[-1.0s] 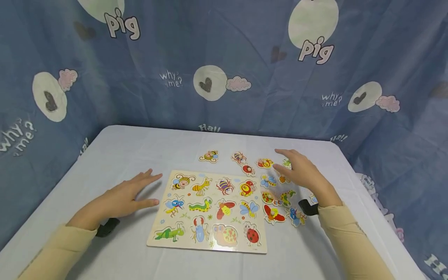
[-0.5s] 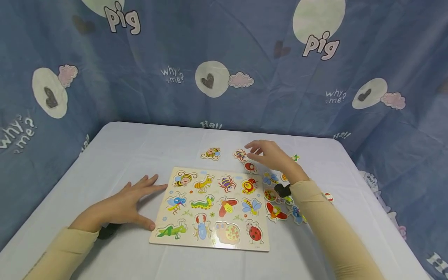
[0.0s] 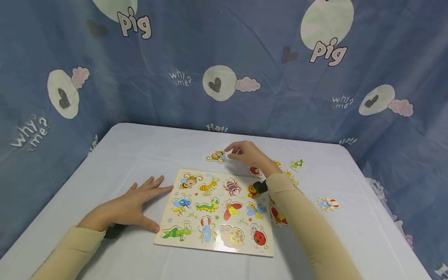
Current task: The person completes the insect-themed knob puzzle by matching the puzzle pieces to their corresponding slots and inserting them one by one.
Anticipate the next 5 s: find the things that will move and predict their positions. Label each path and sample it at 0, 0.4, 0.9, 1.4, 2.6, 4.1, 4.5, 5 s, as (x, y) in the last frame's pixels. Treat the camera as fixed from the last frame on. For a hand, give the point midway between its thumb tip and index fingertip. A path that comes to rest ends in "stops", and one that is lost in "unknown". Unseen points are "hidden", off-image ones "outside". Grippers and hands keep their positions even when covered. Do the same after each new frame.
bee puzzle piece: (217, 156) (216, 157) (216, 158) (219, 157) (219, 160) (205, 169) (193, 178) (186, 181)
right hand: (220, 154) (211, 155) (212, 155) (214, 158) (214, 159) (201, 169) (191, 177) (184, 180)

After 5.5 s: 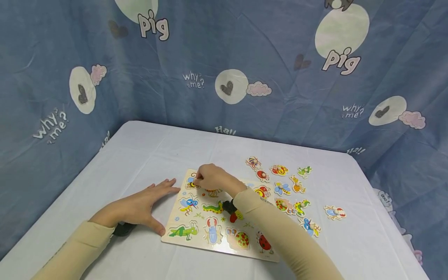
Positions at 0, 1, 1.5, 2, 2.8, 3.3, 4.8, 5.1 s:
right hand: (190, 183) (194, 182) (218, 176) (246, 170) (284, 171) (289, 177) (289, 184) (290, 184)

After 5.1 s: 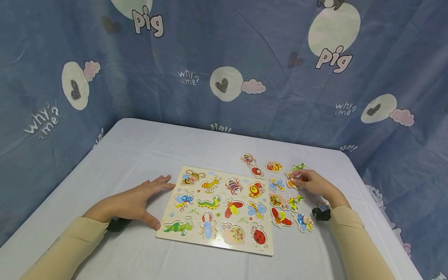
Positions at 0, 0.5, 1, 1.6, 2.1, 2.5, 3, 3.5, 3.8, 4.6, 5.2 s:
orange ant puzzle piece: (291, 180) (292, 178) (287, 174) (274, 170) (260, 171) (252, 171) (240, 173) (234, 175) (228, 177) (216, 181) (209, 184)
right hand: (284, 180) (283, 177) (278, 173) (267, 171) (255, 170) (245, 171) (234, 172) (228, 174) (222, 176) (210, 180) (204, 184)

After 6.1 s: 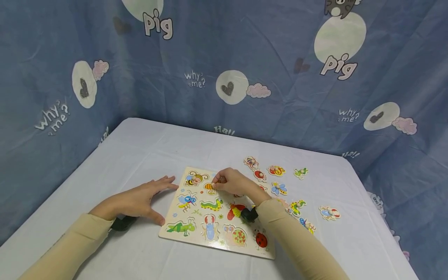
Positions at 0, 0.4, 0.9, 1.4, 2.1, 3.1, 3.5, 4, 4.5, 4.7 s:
right hand: (207, 186) (213, 181) (232, 165) (245, 160) (245, 162) (245, 163) (245, 162) (244, 160) (243, 163) (242, 167)

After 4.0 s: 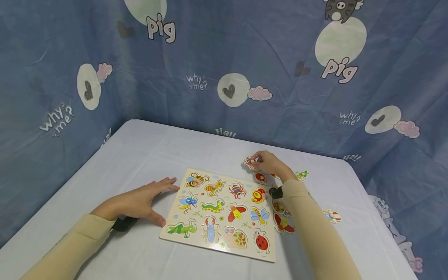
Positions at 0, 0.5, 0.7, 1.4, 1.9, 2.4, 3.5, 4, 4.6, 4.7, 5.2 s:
striped spider puzzle piece: (250, 163) (250, 165) (248, 169) (241, 181) (237, 188) stops
right hand: (244, 162) (244, 165) (243, 169) (237, 180) (233, 187) (231, 190) (232, 191) (237, 183) (266, 169) (268, 169) (271, 171)

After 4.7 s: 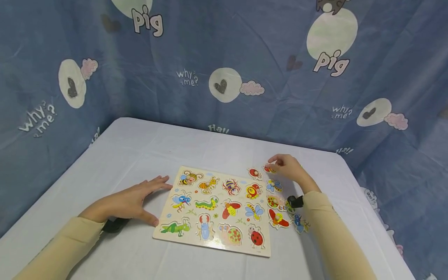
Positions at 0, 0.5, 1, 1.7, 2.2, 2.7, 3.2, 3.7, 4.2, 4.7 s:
red and yellow beetle puzzle piece: (270, 169) (270, 168) (270, 168) (274, 171) (275, 171) (274, 171) (275, 171) (274, 174) (269, 178) (260, 184)
right hand: (261, 165) (264, 166) (263, 167) (268, 169) (269, 171) (268, 171) (269, 170) (269, 173) (263, 177) (257, 183)

